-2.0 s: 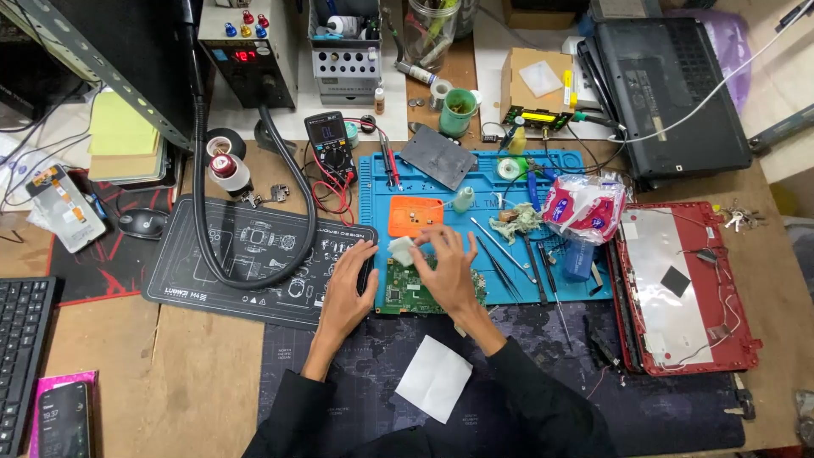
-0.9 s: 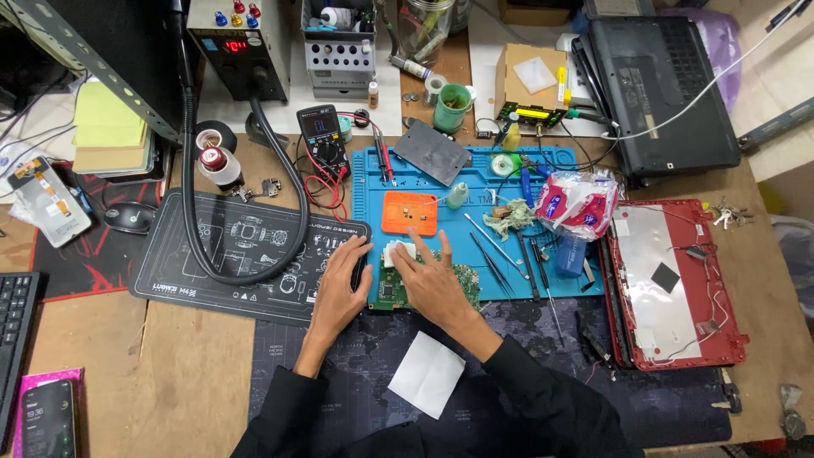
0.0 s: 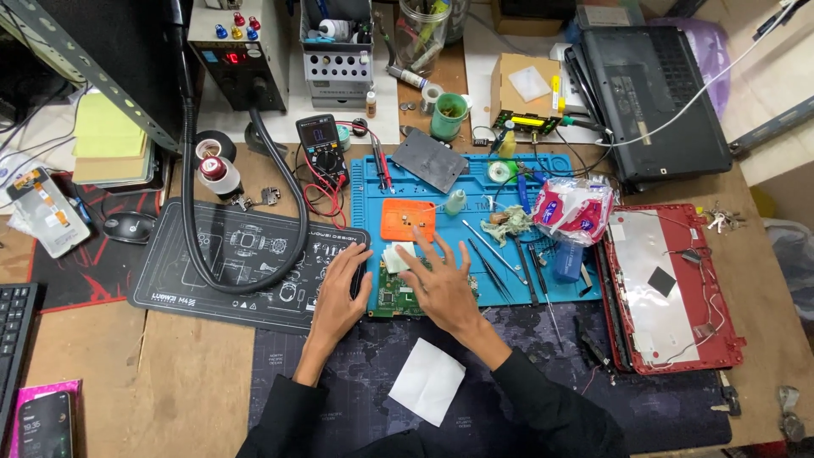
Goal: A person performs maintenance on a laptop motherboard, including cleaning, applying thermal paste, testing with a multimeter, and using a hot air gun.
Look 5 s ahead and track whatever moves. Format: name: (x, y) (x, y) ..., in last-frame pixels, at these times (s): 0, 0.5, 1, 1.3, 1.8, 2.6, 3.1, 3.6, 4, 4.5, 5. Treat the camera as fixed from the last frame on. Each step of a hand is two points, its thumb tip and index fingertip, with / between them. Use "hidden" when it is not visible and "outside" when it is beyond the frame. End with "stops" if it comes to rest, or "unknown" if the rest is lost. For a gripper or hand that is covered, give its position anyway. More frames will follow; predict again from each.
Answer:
small translucent green squeeze bottle: (454, 202) (455, 202) (434, 195) (435, 193) (438, 258) (429, 261) (429, 261) (431, 261) (459, 240) (467, 200) (460, 203)
left hand: (370, 275)/(373, 253) (373, 276)/(377, 255) (374, 276)/(377, 257) (374, 277)/(377, 256) (374, 277)/(381, 257) (376, 277)/(385, 258) (377, 278)/(386, 259) (380, 281)/(388, 259) (390, 286)/(392, 260) (392, 288)/(394, 259) (388, 284)/(382, 249)
right hand: (399, 275)/(396, 251) (456, 214)/(473, 195) (438, 211)/(449, 193) (438, 205)/(448, 191) (443, 264)/(443, 250) (429, 266)/(431, 255) (428, 265)/(431, 255) (432, 265)/(435, 254) (456, 256)/(466, 226) (459, 208)/(474, 195) (398, 285)/(406, 242)

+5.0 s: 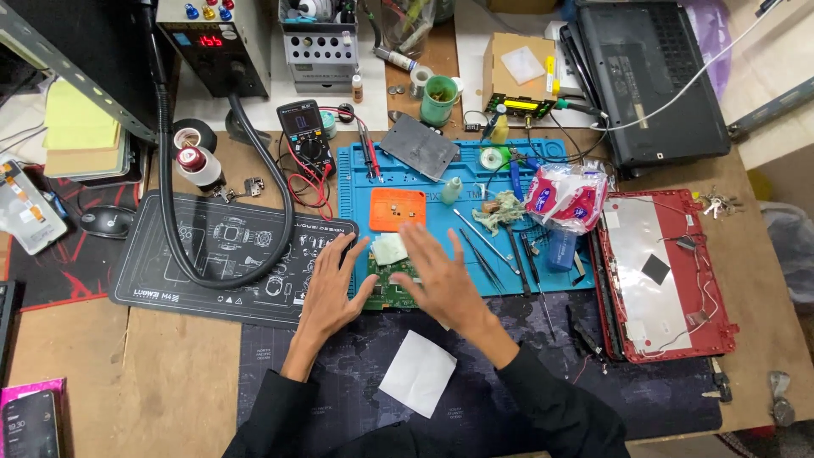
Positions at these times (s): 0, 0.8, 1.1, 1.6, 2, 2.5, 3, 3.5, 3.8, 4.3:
left hand: (378, 276)/(371, 241) (376, 276)/(367, 241) (376, 276)/(368, 241) (362, 270)/(366, 243) (375, 283)/(381, 251) (403, 284)/(403, 258) (396, 275)/(394, 251) (380, 264)/(380, 262) (375, 260)/(375, 258) (373, 272)/(382, 250)
right hand: (388, 277)/(396, 233) (372, 293)/(376, 252) (373, 291)/(376, 252) (377, 288)/(376, 252) (408, 277)/(403, 242) (451, 307)/(456, 272) (444, 308)/(465, 267) stops

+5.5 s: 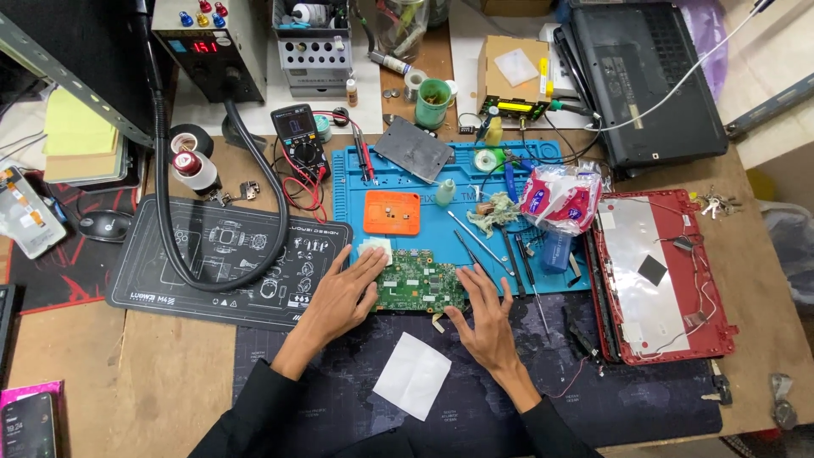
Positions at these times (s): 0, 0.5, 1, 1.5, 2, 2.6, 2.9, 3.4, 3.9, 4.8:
small folded white tissue wad: (375, 252) (373, 252) (374, 251) (375, 252) (374, 252) (376, 248) (377, 249) (373, 249) (361, 244) (373, 248)
left hand: (376, 283)/(390, 257) (377, 287)/(384, 258) (377, 284)/(385, 257) (374, 286)/(384, 258) (380, 277)/(386, 252) (393, 288)/(388, 254) (385, 287)/(390, 252) (373, 283)/(387, 253) (367, 282)/(370, 248) (388, 291)/(390, 253)

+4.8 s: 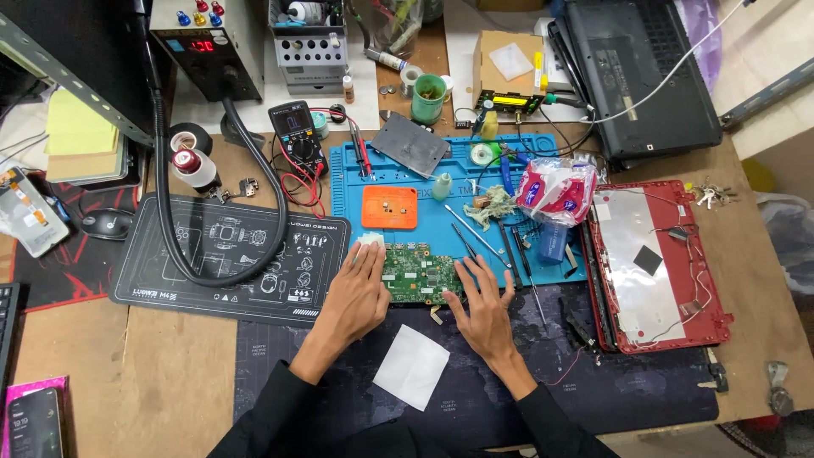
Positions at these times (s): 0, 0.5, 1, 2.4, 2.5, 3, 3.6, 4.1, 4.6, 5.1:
small folded white tissue wad: (369, 244) (368, 248) (367, 249) (350, 239) (347, 239) (366, 242) (376, 247) (375, 249) (376, 250) (374, 240)
small translucent green squeeze bottle: (441, 186) (441, 186) (441, 186) (414, 260) (413, 259) (437, 239) (453, 198) (442, 198) stops
left hand: (384, 286)/(386, 249) (379, 288)/(383, 256) (362, 284)/(380, 253) (332, 278)/(344, 239) (330, 279)/(343, 239) (356, 280)/(370, 243) (390, 283)/(392, 254) stops
right hand: (445, 292)/(455, 265) (446, 292)/(455, 264) (446, 292)/(455, 266) (414, 268)/(413, 252) (415, 266)/(414, 250) (435, 249)/(436, 229) (449, 206)/(457, 191) (440, 212)/(461, 185) (453, 278)/(453, 261) (452, 278)/(454, 261)

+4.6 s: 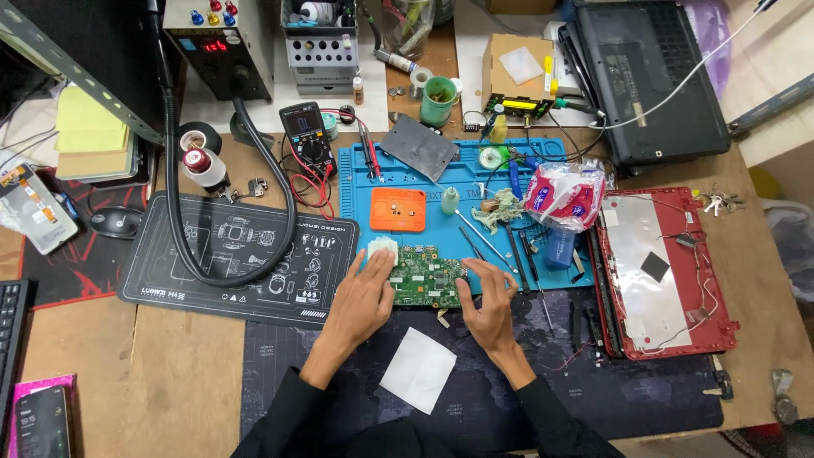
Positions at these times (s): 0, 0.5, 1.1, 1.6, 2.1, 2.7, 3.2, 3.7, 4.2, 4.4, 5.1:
small folded white tissue wad: (383, 251) (381, 241) (361, 231) (380, 242) (380, 243) (377, 243) (379, 242) (380, 242) (380, 243) (366, 230) (380, 246)
left hand: (388, 283)/(396, 254) (393, 281)/(396, 250) (351, 274)/(357, 233) (391, 286)/(394, 250) (390, 274)/(394, 249) (382, 257)/(383, 251) (386, 257)/(383, 252) (384, 257)/(383, 253) (380, 253)/(378, 252) (364, 243)/(365, 240) (377, 266)/(387, 245)

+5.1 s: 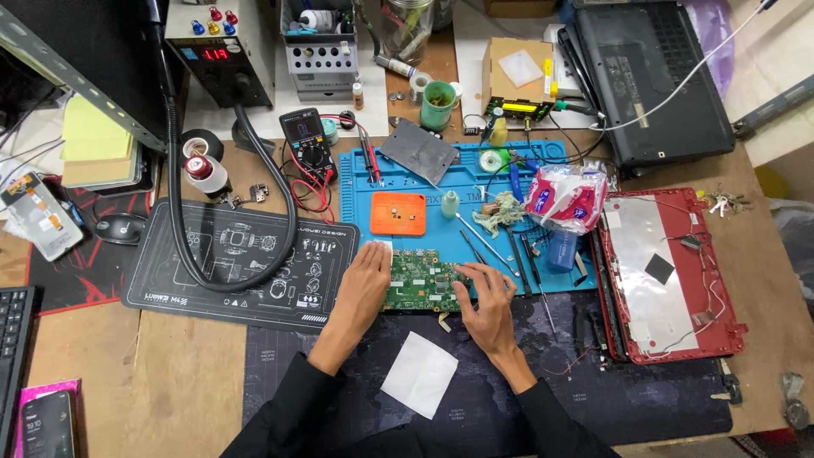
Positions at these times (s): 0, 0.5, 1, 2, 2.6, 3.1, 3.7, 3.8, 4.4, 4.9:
right hand: (455, 282)/(455, 271) (454, 283)/(452, 271) (462, 277)/(455, 269) (461, 277)/(454, 268) (476, 278)/(464, 268) (493, 274)/(473, 264) (475, 279)/(464, 275) (467, 290)/(464, 296) (457, 319)/(464, 331) (470, 306)/(459, 308)

